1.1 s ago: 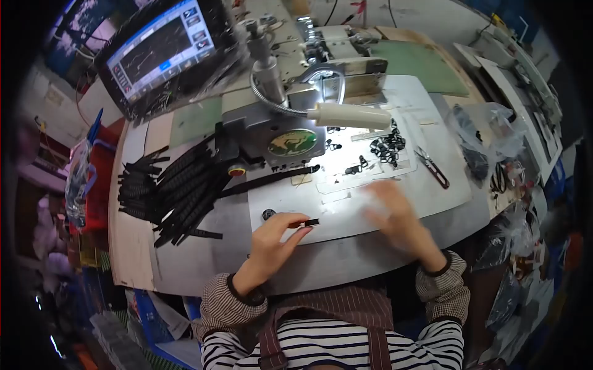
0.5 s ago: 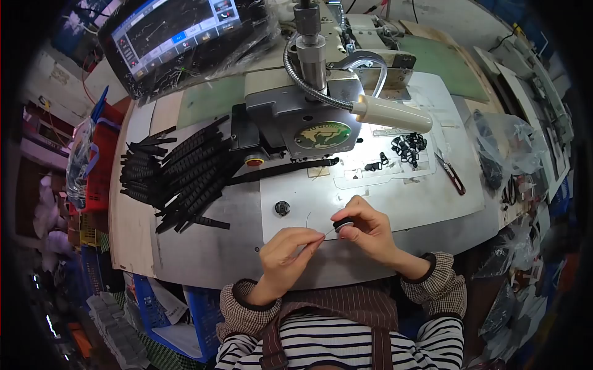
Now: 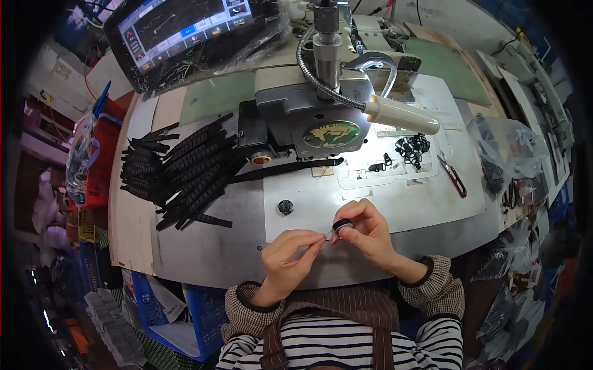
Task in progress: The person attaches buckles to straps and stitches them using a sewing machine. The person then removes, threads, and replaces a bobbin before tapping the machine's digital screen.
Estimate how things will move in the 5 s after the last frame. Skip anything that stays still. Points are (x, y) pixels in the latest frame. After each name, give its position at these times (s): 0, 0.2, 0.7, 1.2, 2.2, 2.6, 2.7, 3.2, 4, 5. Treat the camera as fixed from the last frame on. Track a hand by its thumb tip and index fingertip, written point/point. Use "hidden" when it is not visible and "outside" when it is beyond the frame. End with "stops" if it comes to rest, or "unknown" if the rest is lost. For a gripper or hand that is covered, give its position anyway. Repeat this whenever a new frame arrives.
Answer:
bobbin with black thread: (342, 225) (339, 224) (331, 237) hidden hidden (300, 209) (300, 209) hidden hidden (313, 256)
round metal bobbin case: (285, 207) (285, 207) (285, 207) (285, 207) (298, 207) (304, 207) (303, 206) (304, 218) (301, 217) (309, 257)
left hand: (319, 241)/(318, 235) (317, 240)/(318, 235) (309, 246)/(310, 241) (301, 256)/(300, 252) (287, 203)/(307, 203) (295, 208)/(305, 197) (296, 210)/(305, 196) (296, 221)/(301, 205) (296, 222)/(287, 206) (313, 268)/(300, 241)
right hand: (343, 233)/(335, 216) (336, 231)/(331, 214) (326, 242)/(322, 225) (320, 252)/(320, 247) (317, 221)/(310, 215) (318, 212)/(316, 209) (322, 206)/(317, 207) (316, 196)/(317, 198) (305, 204)/(307, 204) (316, 255)/(313, 266)

